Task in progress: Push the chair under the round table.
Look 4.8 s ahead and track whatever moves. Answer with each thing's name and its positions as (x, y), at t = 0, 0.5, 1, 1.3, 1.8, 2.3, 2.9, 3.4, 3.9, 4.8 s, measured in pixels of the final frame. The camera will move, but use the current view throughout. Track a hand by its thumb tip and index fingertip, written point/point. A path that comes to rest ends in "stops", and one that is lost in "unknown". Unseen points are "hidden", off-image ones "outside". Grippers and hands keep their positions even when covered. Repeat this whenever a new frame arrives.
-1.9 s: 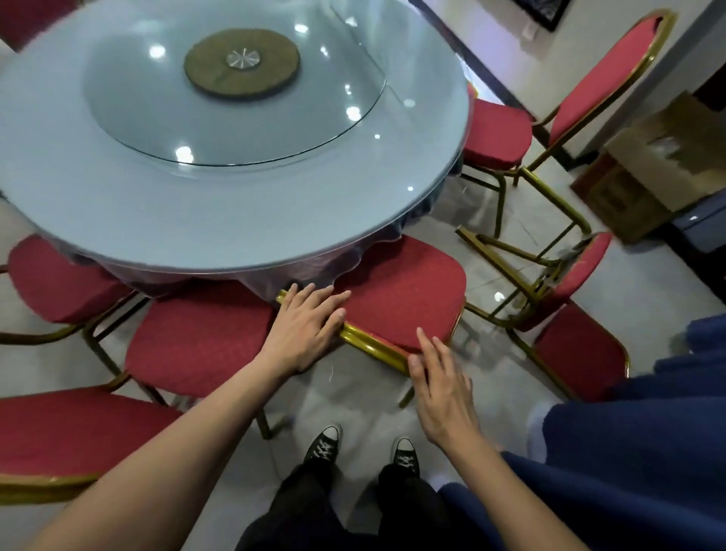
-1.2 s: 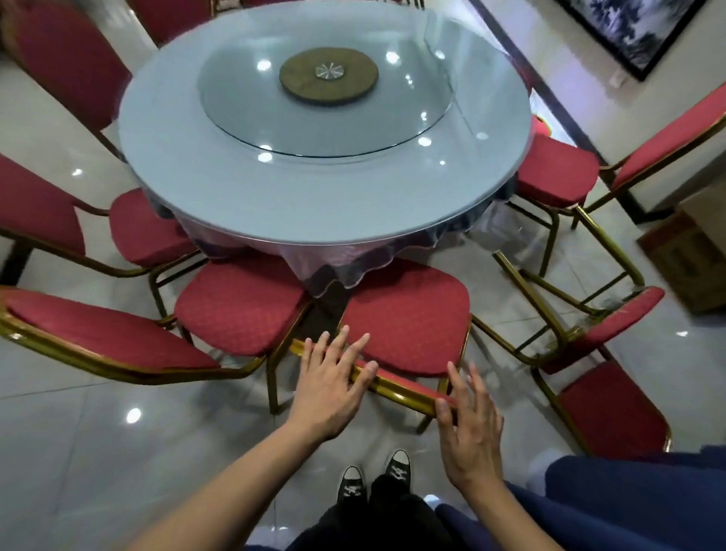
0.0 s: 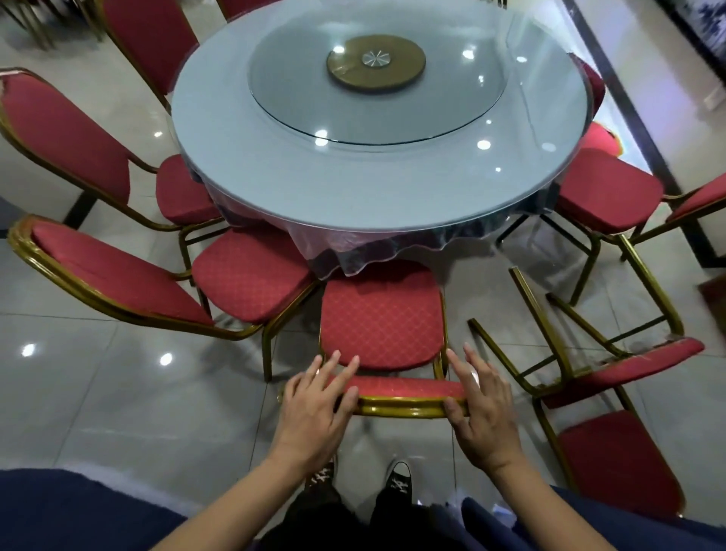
red banquet chair with gold frame: (382, 341) (385, 330) (381, 318) (380, 319) (394, 305) stops
left hand: (352, 385)/(357, 352) (362, 354)/(354, 317) (347, 321)/(341, 293) (350, 325)/(346, 295) (385, 308)/(377, 275) (504, 266)/(502, 237) (674, 289)/(687, 264) outside outside outside
right hand: (449, 389)/(453, 353) (459, 357)/(461, 331) (440, 329)/(441, 305) (439, 337)/(439, 308) (460, 320)/(460, 284) (557, 292)/(564, 259) outside outside outside outside

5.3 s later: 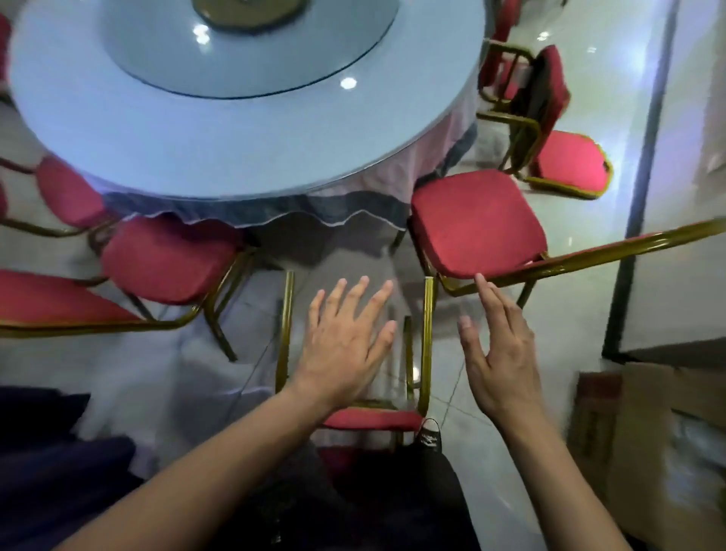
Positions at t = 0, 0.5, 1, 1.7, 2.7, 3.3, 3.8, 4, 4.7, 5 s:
red banquet chair with gold frame: (365, 418) (365, 418) (365, 418) (365, 418) (352, 469) (349, 473) (356, 487) (358, 487) (360, 467) (338, 442)
left hand: (389, 322)/(386, 281) (350, 477)/(319, 428) outside outside (326, 516)/(312, 499) (315, 519)/(301, 502) outside/(278, 535) outside outside (297, 530)/(305, 499)
right hand: (466, 318)/(483, 276) (423, 396)/(412, 349) (409, 525)/(389, 474) outside/(417, 538) (382, 521)/(382, 493) (382, 516)/(385, 490) (394, 530)/(392, 499) (404, 526)/(399, 494) outside/(384, 514) (390, 505)/(402, 507)

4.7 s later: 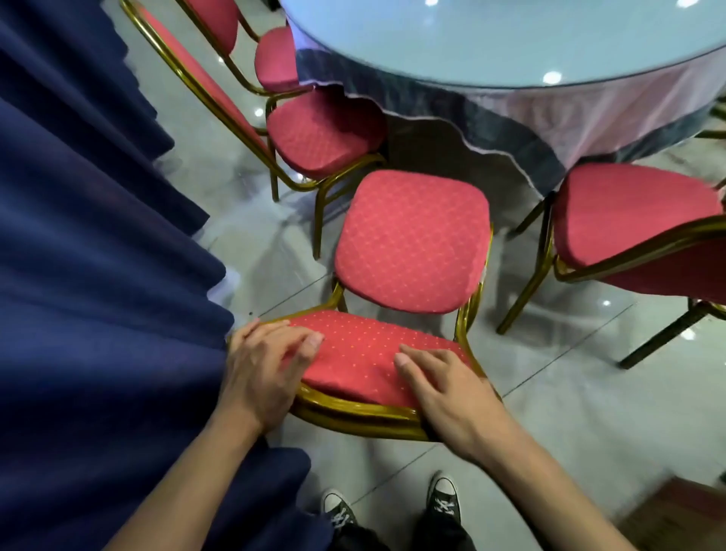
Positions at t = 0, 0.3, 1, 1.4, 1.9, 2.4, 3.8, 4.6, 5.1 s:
red banquet chair with gold frame: (397, 290) (402, 263) (403, 230) (410, 204) (420, 185) (419, 184) (411, 194) stops
red banquet chair with gold frame: (641, 239) (641, 239) (641, 239) (641, 239) (641, 239) (641, 239) (641, 239) (641, 239) (678, 242)
left hand: (311, 332)/(322, 338) (325, 257)/(338, 272) (347, 176)/(346, 194) (355, 117)/(360, 138) (381, 77)/(383, 103) (374, 68)/(379, 92) outside outside outside
right hand: (397, 360)/(395, 350) (412, 308)/(419, 336) (442, 196)/(445, 239) (437, 137)/(447, 187) (464, 87)/(469, 137) (450, 85)/(452, 100) outside outside outside

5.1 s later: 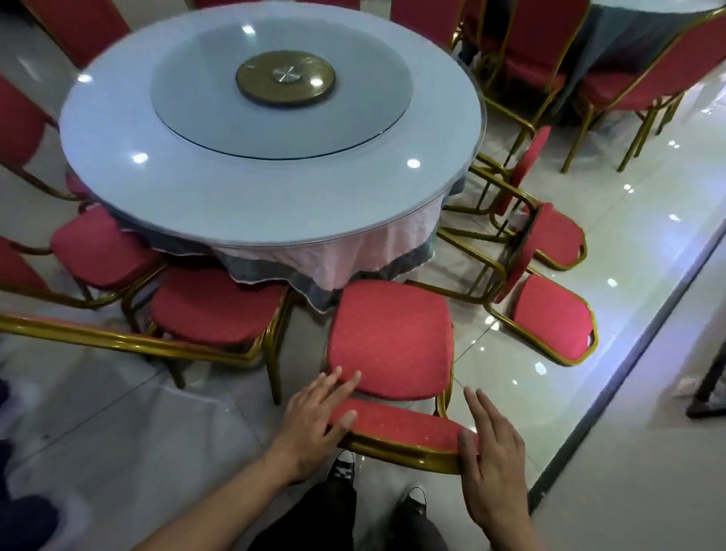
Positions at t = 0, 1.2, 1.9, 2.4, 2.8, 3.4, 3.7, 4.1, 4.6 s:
red banquet chair with gold frame: (391, 366) (372, 330) (360, 308) (359, 308) (350, 312) stops
left hand: (354, 408)/(358, 372) (367, 356)/(348, 326) (354, 303)/(334, 279) (348, 304)/(333, 282) (392, 246)/(382, 228) (527, 167)/(514, 156) (614, 152)/(593, 136) (704, 148)/(676, 134) (717, 128)/(693, 112)
right hand: (466, 425)/(469, 388) (480, 328)/(460, 307) (452, 279)/(442, 261) (448, 283)/(442, 257) (460, 216)/(456, 189) (565, 160)/(570, 129) (651, 155)/(657, 128) outside outside

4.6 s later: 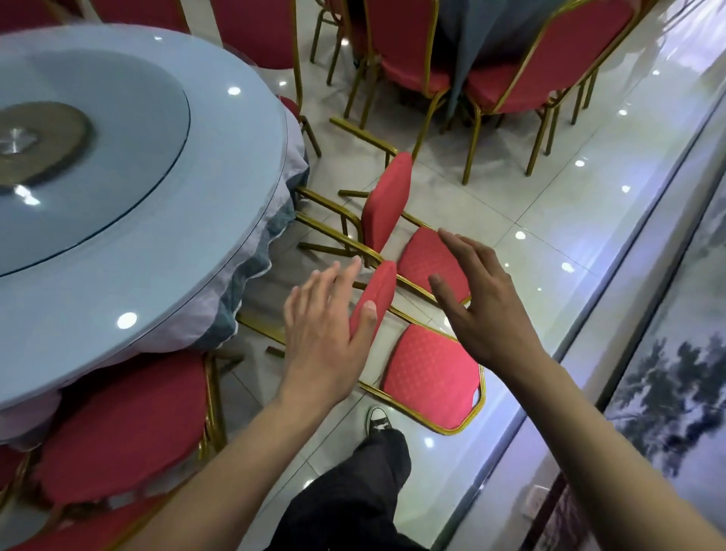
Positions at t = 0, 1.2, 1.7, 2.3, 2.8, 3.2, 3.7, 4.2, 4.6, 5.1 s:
red banquet chair with gold frame: (383, 324) (383, 324) (383, 324) (383, 324) (383, 324) (391, 346) (390, 345) (405, 334) (419, 331) (420, 297)
left hand: (367, 300)/(356, 258) (386, 186)/(351, 178) (483, 239)/(445, 244) (493, 324)/(468, 335) (457, 367)/(438, 373) (438, 387)/(420, 393) (437, 392)/(421, 396) (454, 395)/(436, 397) (479, 387)/(454, 397) (513, 323)/(481, 343)
right hand: (436, 277)/(444, 233) (405, 158)/(386, 129) (453, 194)/(427, 174) (471, 275)/(447, 266) (456, 333)/(437, 323) (447, 346)/(432, 333) (447, 348)/(434, 333) (465, 340)/(448, 323) (482, 319)/(463, 305) (469, 290)/(458, 283)

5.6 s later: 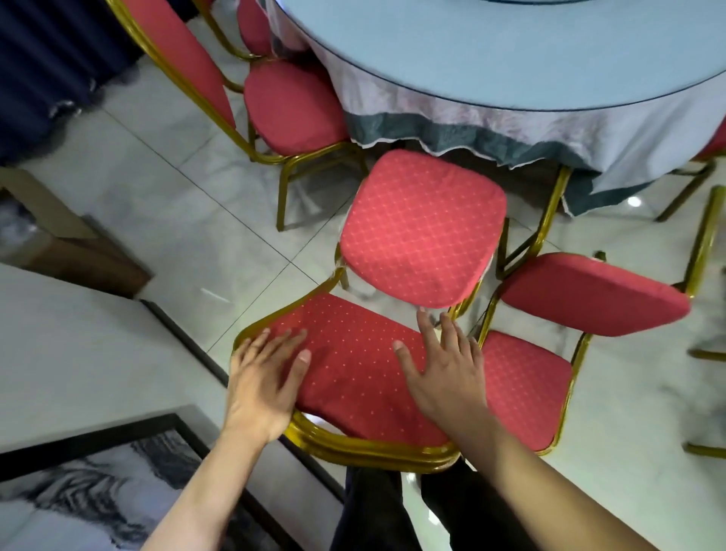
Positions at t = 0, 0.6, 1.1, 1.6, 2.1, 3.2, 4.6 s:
red banquet chair with gold frame: (397, 284) (409, 250) (415, 214) (427, 178) (446, 141) (453, 103) (694, 167)
left hand: (303, 347)/(304, 330) (353, 266)/(357, 251) (397, 216)/(395, 197) (405, 168)/(401, 155) (422, 121)/(415, 120) (414, 79)/(407, 67) outside
right hand: (399, 340)/(422, 305) (437, 314)/(455, 272) (457, 246)/(464, 218) (470, 199)/(477, 184) (491, 153)/(499, 132) (469, 103)/(481, 88) outside

